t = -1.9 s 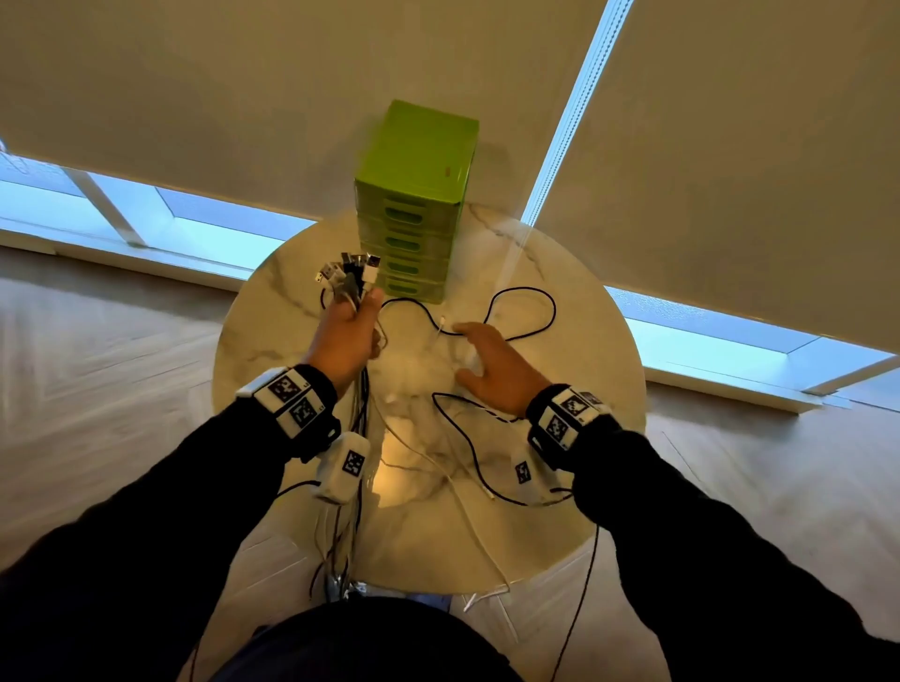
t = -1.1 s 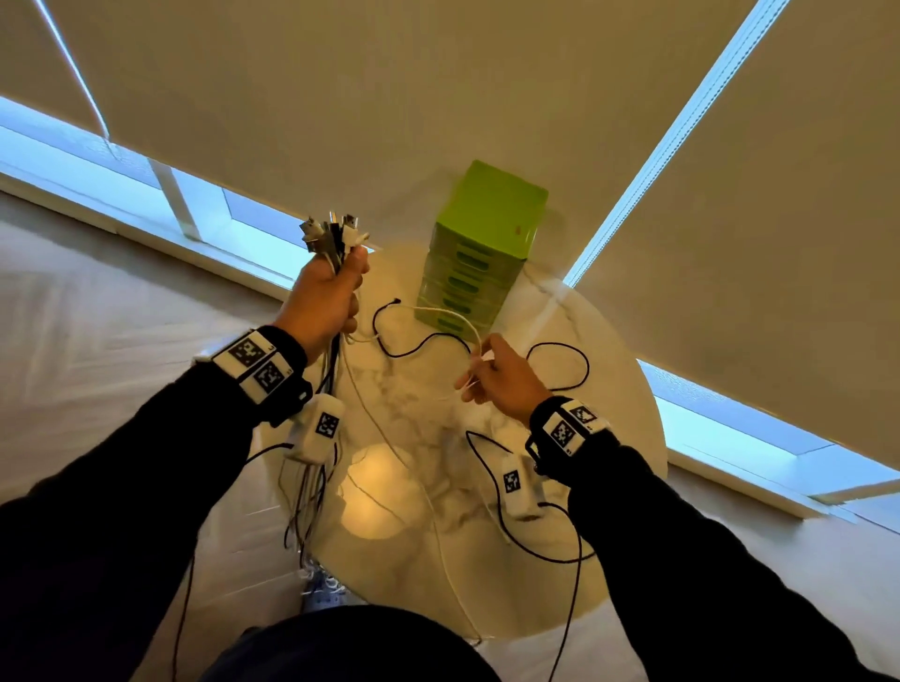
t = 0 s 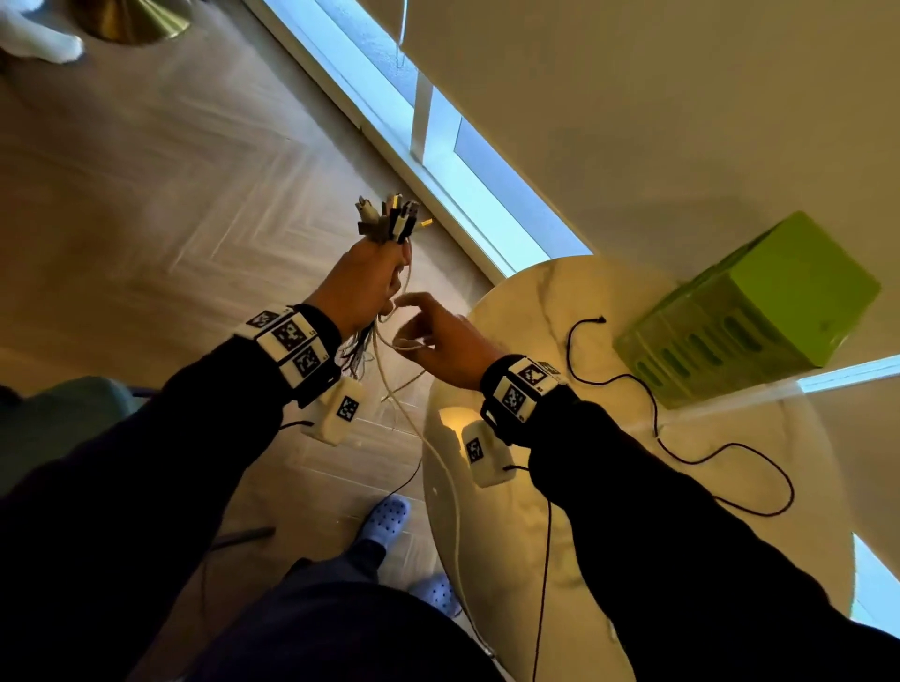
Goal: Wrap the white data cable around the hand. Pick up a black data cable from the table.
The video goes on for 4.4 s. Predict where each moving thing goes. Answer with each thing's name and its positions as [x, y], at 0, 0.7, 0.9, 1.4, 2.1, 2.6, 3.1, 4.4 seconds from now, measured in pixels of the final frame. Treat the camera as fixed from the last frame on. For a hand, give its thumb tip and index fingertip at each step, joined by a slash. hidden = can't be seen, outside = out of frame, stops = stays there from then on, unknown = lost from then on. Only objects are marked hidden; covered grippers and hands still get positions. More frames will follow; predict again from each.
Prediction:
bundle of data cables: [387, 246] [338, 231] [326, 223] [270, 216] [388, 255] [449, 233] [493, 235] [461, 254]
left hand: [398, 253]/[403, 261] [357, 219]/[360, 240] [347, 211]/[350, 234] [293, 211]/[284, 229] [408, 270]/[418, 282] [369, 282]/[365, 277] [361, 381]/[344, 358] [422, 389]/[414, 317]
right hand: [394, 346]/[401, 301] [415, 346]/[412, 365] [398, 279]/[385, 282] [450, 364]/[452, 365] [378, 279]/[370, 288] [423, 251]/[440, 263] [480, 255]/[504, 269] [455, 271]/[465, 285]

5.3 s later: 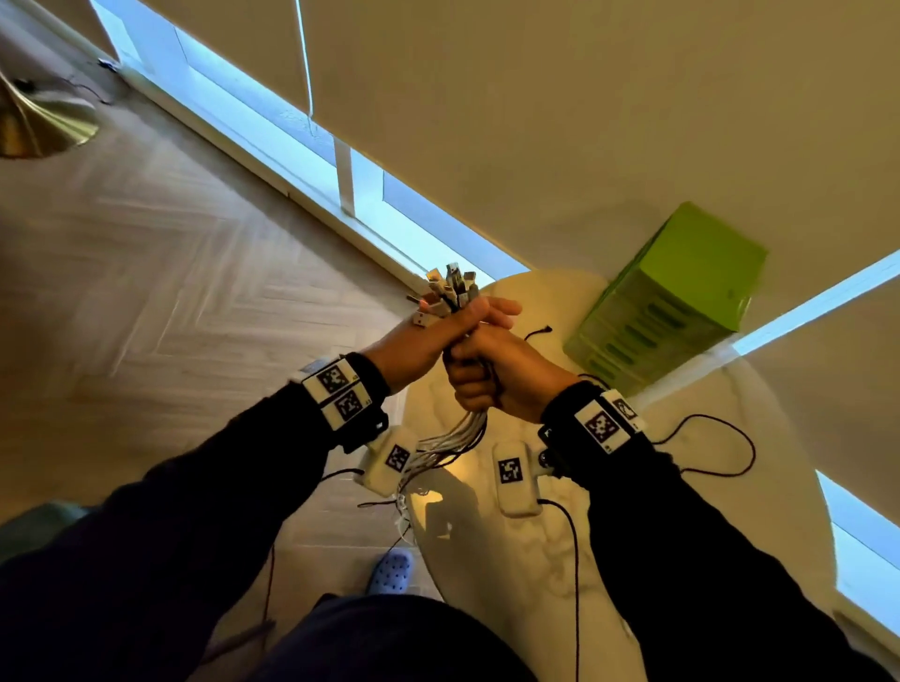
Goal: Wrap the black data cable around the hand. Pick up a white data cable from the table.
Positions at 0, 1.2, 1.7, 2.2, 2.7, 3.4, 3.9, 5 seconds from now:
bundle of data cables: [458, 312] [587, 389] [594, 371] [708, 316] [714, 268] [699, 365] [682, 311] [661, 320]
white data cable: hidden [642, 426] [640, 404] [715, 382] [698, 416] [734, 399] [685, 430] [640, 412]
left hand: [478, 299]/[499, 319] [613, 415]/[593, 409] [626, 402]/[603, 389] [755, 319]/[755, 341] [762, 254]/[734, 295] [733, 379]/[735, 400] [718, 312]/[713, 333] [708, 326]/[685, 332]
right hand: [455, 357]/[482, 352] [629, 420]/[648, 427] [630, 423]/[613, 425] [713, 387]/[707, 404] [692, 452]/[673, 496] [720, 410]/[698, 428] [645, 472]/[647, 496] [609, 448]/[607, 411]

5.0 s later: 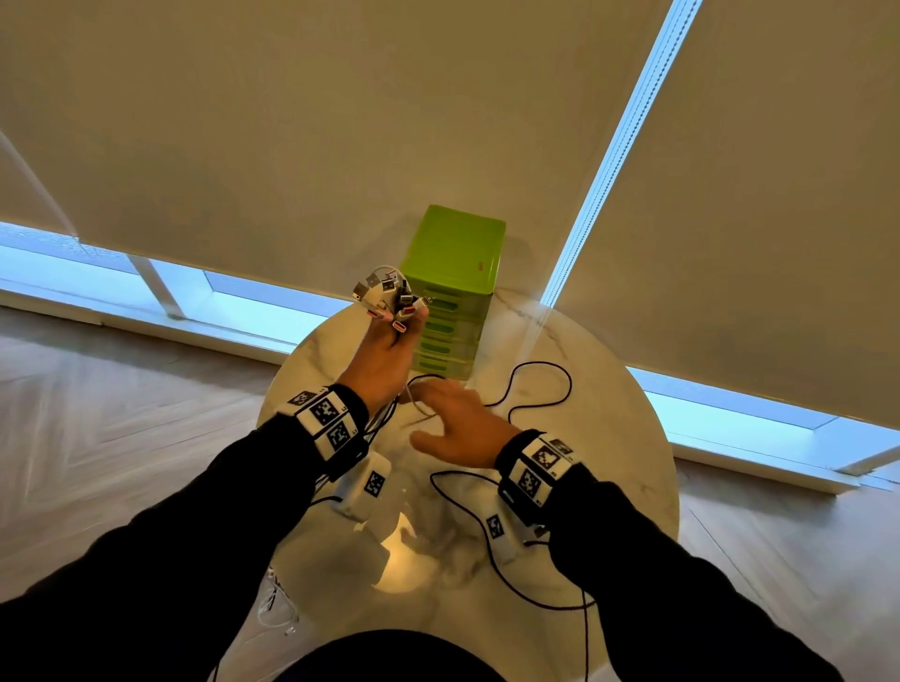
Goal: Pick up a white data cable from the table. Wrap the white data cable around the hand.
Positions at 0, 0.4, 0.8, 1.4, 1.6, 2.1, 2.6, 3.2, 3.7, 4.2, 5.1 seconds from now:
bundle of data cables: [391, 312] [323, 288] [383, 333] [532, 342] [621, 388] [699, 458] [711, 478] [665, 430] [701, 461] [693, 456] [802, 526]
white data cable: [412, 394] [417, 389] [445, 358] [604, 404] [679, 449] [796, 602] hidden hidden hidden hidden hidden
left hand: [420, 303]/[421, 313] [354, 275]/[351, 296] [411, 330]/[413, 342] [560, 341]/[555, 357] [651, 396]/[645, 409] [736, 465]/[730, 484] [754, 489]/[746, 511] [696, 431]/[688, 454] [741, 465]/[724, 490] [752, 462]/[742, 482] [840, 540]/[831, 566]
right hand: [409, 435]/[402, 404] [487, 435]/[478, 442] [454, 371]/[449, 384] [623, 422]/[607, 443] [693, 468]/[674, 467] [835, 655]/[817, 669] [654, 581]/[654, 565] [797, 606]/[781, 607] [629, 558]/[631, 500] [670, 610]/[700, 639] [701, 616]/[758, 566]

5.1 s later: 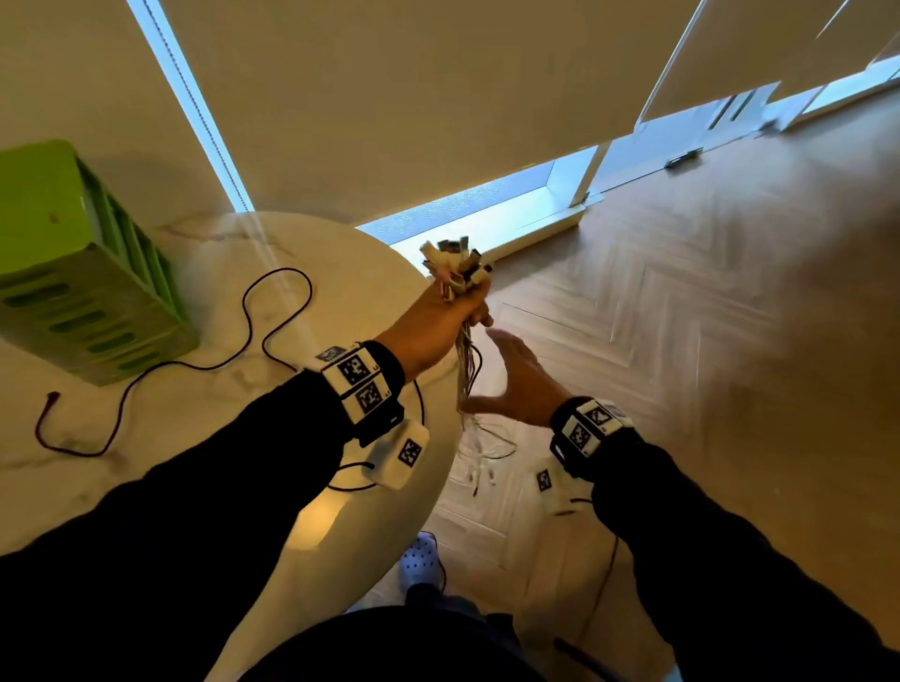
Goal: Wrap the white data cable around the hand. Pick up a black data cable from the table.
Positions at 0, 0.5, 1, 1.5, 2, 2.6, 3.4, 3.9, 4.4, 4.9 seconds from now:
bundle of data cables: [458, 288] [536, 283] [614, 224] [552, 242] [393, 320] [115, 411] [172, 428] [137, 425] [105, 437] [141, 412]
black data cable: [271, 335] [271, 335] [271, 335] [271, 335] [271, 335] [271, 335] [230, 353] [177, 394] [183, 396] [196, 377]
left hand: [486, 279]/[486, 305] [541, 362]/[536, 329] [571, 346]/[559, 366] [533, 317]/[526, 298] [425, 297]/[410, 355] [166, 381]/[136, 414] [225, 404]/[192, 422] [154, 378]/[179, 403] [146, 392]/[134, 426] [172, 375]/[163, 412]
right hand: [456, 401]/[489, 329] [511, 304]/[514, 327] [573, 240]/[593, 260] [537, 267]/[564, 270] [423, 413]/[421, 397] [264, 534]/[278, 505] [333, 400]/[347, 406] [176, 395]/[177, 407] [216, 377]/[222, 390] [257, 503]/[222, 478]

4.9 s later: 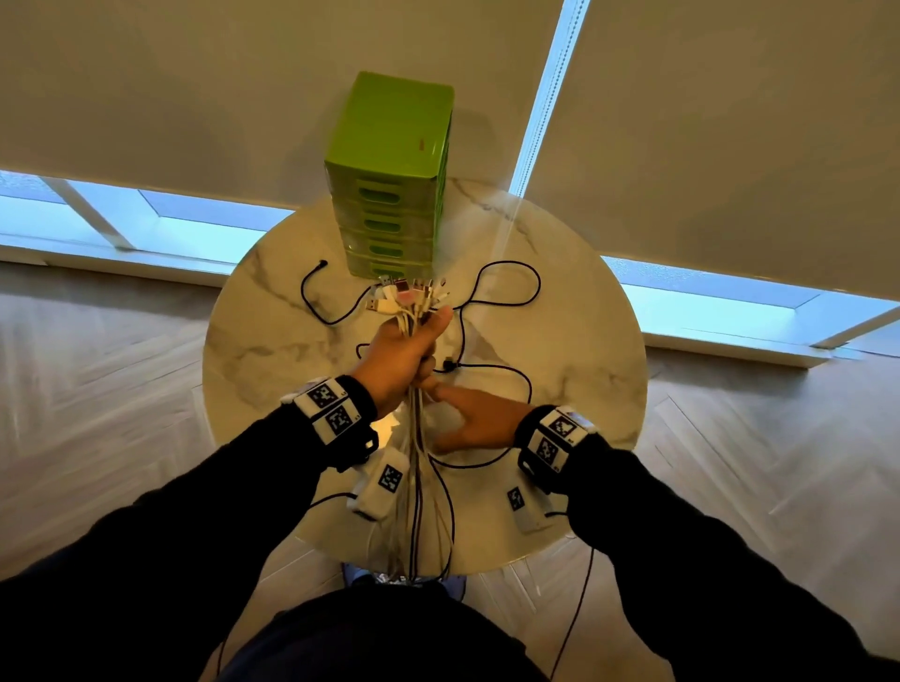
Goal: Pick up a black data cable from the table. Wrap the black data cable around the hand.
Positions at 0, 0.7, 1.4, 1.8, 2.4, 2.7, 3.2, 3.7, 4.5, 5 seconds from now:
bundle of data cables: [411, 326] [531, 313] [470, 310] [447, 321] [396, 338] [400, 338] [410, 331] [326, 290] [374, 295] [346, 277]
black data cable: [463, 330] [463, 330] [463, 330] [463, 330] [463, 330] [473, 296] [466, 318] [490, 329] [474, 304] [466, 338]
left hand: [444, 311]/[425, 336] [560, 283]/[543, 319] [499, 285]/[495, 323] [471, 291]/[468, 323] [425, 321]/[418, 339] [442, 332]/[416, 340] [430, 308]/[437, 345] [338, 263]/[349, 295] [382, 273]/[400, 299] [364, 255]/[369, 289]
right hand: [430, 447]/[413, 407] [525, 523]/[515, 520] [485, 489]/[490, 497] [498, 474]/[498, 432] [497, 374]/[495, 371] [495, 308]/[493, 321] [443, 358]/[443, 367] [510, 419]/[507, 427] [409, 348]/[416, 371] [507, 340]/[520, 354]

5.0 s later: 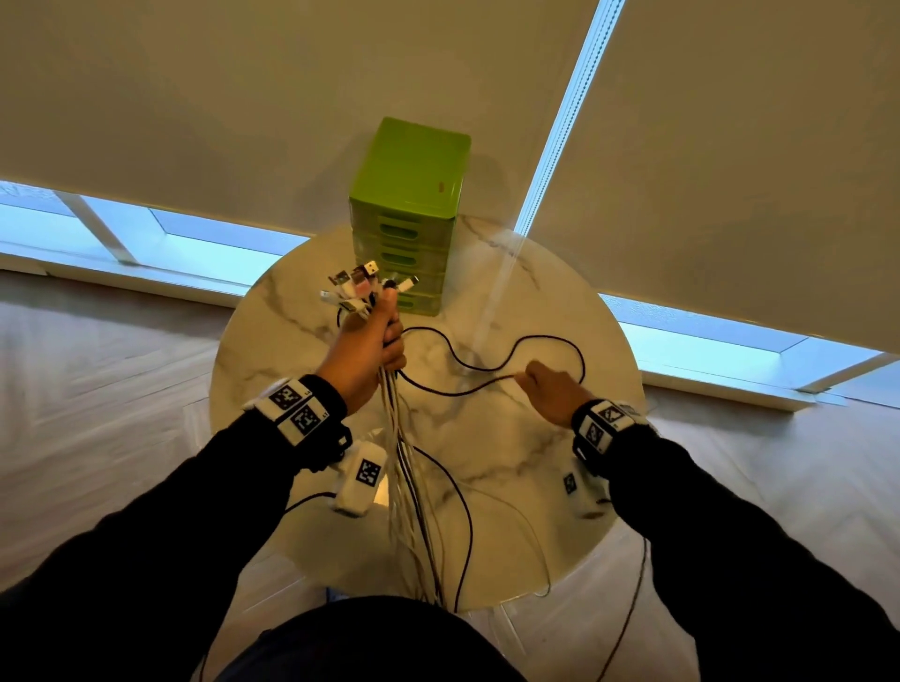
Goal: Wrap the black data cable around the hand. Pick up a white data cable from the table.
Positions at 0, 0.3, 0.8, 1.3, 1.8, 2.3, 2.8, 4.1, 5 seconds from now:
bundle of data cables: [371, 309] [398, 323] [360, 322] [361, 301] [386, 316] [310, 286] [387, 314] [431, 316] [637, 402]
black data cable: [485, 373] [527, 351] [438, 350] [453, 334] [414, 325] [429, 365] [423, 343] [508, 387] [726, 496]
left hand: [389, 290]/[393, 321] [415, 305]/[428, 335] [374, 311]/[393, 327] [382, 288]/[382, 310] [403, 306]/[413, 331] [337, 272]/[339, 295] [414, 296]/[421, 324] [469, 309]/[466, 323] [680, 402]/[667, 427]
right hand: [515, 374]/[526, 388] [430, 311]/[429, 326] [449, 353]/[452, 378] [505, 357]/[516, 373] [413, 350]/[409, 362] [506, 412]/[508, 420] [429, 325]/[438, 343] [551, 349]/[548, 379] [616, 515]/[608, 514]

